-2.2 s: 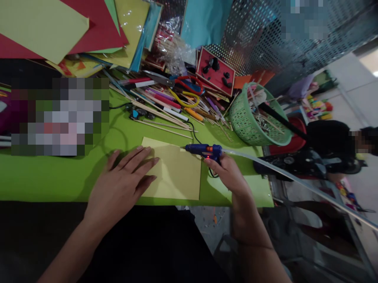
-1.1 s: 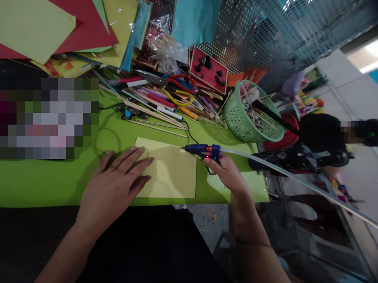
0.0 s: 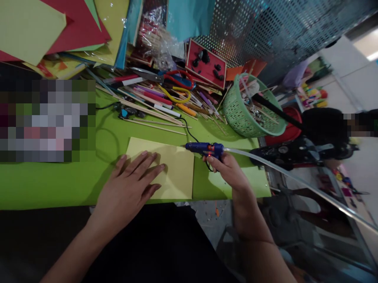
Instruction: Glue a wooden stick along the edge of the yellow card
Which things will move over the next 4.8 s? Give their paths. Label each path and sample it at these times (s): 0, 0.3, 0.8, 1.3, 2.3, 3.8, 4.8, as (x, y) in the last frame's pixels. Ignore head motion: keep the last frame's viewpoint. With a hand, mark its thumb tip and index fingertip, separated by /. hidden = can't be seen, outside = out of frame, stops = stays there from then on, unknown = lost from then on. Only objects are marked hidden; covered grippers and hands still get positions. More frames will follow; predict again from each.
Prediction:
blue hot glue gun: (206, 149) (205, 150) (205, 150) (207, 150) (208, 151) (210, 151) (214, 153)
right hand: (205, 156)/(201, 157) (204, 157)/(201, 159) (203, 157)/(202, 159) (205, 157)/(204, 160) (206, 159)/(207, 162) (208, 159)/(209, 164) (212, 161)/(216, 167)

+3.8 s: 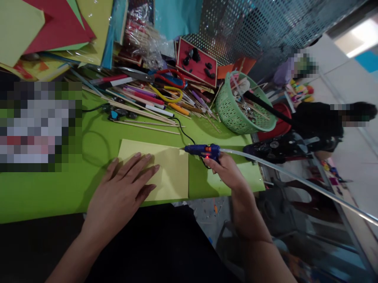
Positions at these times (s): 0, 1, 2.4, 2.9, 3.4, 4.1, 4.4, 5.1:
blue hot glue gun: (204, 150) (208, 151) (211, 152) (206, 150) (211, 142) (216, 134) stops
left hand: (151, 184)/(158, 167) (149, 183)/(158, 167) (149, 183)/(158, 166) (150, 183)/(158, 166) (149, 184)/(159, 166) (149, 183)/(157, 167) (150, 184)/(156, 167) (140, 176)/(143, 159)

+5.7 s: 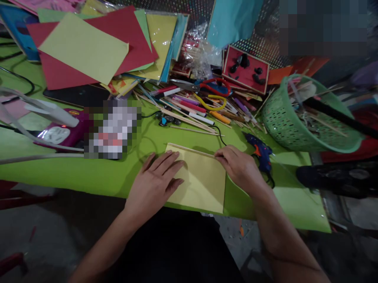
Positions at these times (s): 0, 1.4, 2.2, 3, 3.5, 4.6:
left hand: (180, 178)/(184, 163) (179, 178)/(185, 162) (178, 177)/(187, 158) (177, 167)/(185, 146) (176, 166)/(186, 147) (174, 160)/(180, 139)
right hand: (217, 157)/(215, 158) (216, 155)/(213, 157) (236, 158)/(229, 155) (227, 167)/(218, 157) (226, 168)/(218, 158) (227, 167)/(222, 156)

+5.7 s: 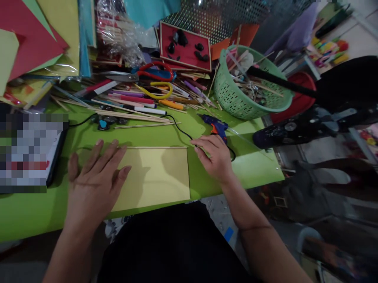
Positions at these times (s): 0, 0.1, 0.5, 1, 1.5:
yellow card: (151, 177) (151, 177) (152, 178) (137, 175) (147, 180)
thin wooden stick: (151, 148) (151, 148) (151, 148) (117, 155) (127, 156)
left hand: (126, 168)/(127, 145) (125, 167)/(126, 144) (125, 191)/(134, 171) (127, 208)/(128, 187) (121, 192)/(126, 172)
right hand: (197, 147)/(189, 143) (195, 148)/(189, 146) (190, 167)/(183, 162) (181, 167)/(171, 161) (155, 120)/(153, 123)

